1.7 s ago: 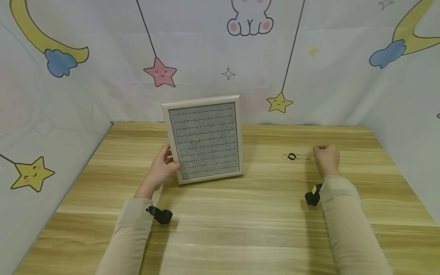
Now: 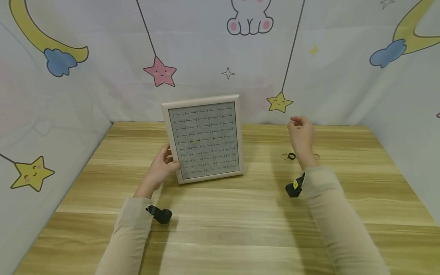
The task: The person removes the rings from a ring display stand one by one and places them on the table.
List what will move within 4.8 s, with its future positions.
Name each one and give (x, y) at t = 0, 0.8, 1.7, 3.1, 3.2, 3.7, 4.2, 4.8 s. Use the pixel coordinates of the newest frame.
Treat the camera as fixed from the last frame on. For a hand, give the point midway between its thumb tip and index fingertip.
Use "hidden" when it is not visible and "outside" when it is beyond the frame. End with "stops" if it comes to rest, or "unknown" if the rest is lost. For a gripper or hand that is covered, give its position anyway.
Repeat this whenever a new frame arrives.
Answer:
gold ring: (195, 141) (195, 141) (195, 142) (195, 144) (197, 144) (213, 132) (253, 120) (310, 133)
right hand: (286, 121) (219, 124) (194, 143) (195, 143) (196, 143) (212, 131) (251, 118) (304, 130)

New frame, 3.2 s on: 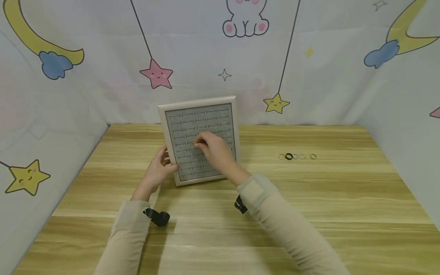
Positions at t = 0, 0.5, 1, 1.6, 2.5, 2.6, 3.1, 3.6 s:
gold ring: (194, 145) (210, 134) (250, 121) (307, 133) (328, 159) stops
right hand: (193, 144) (209, 132) (248, 119) (301, 130) (326, 156) stops

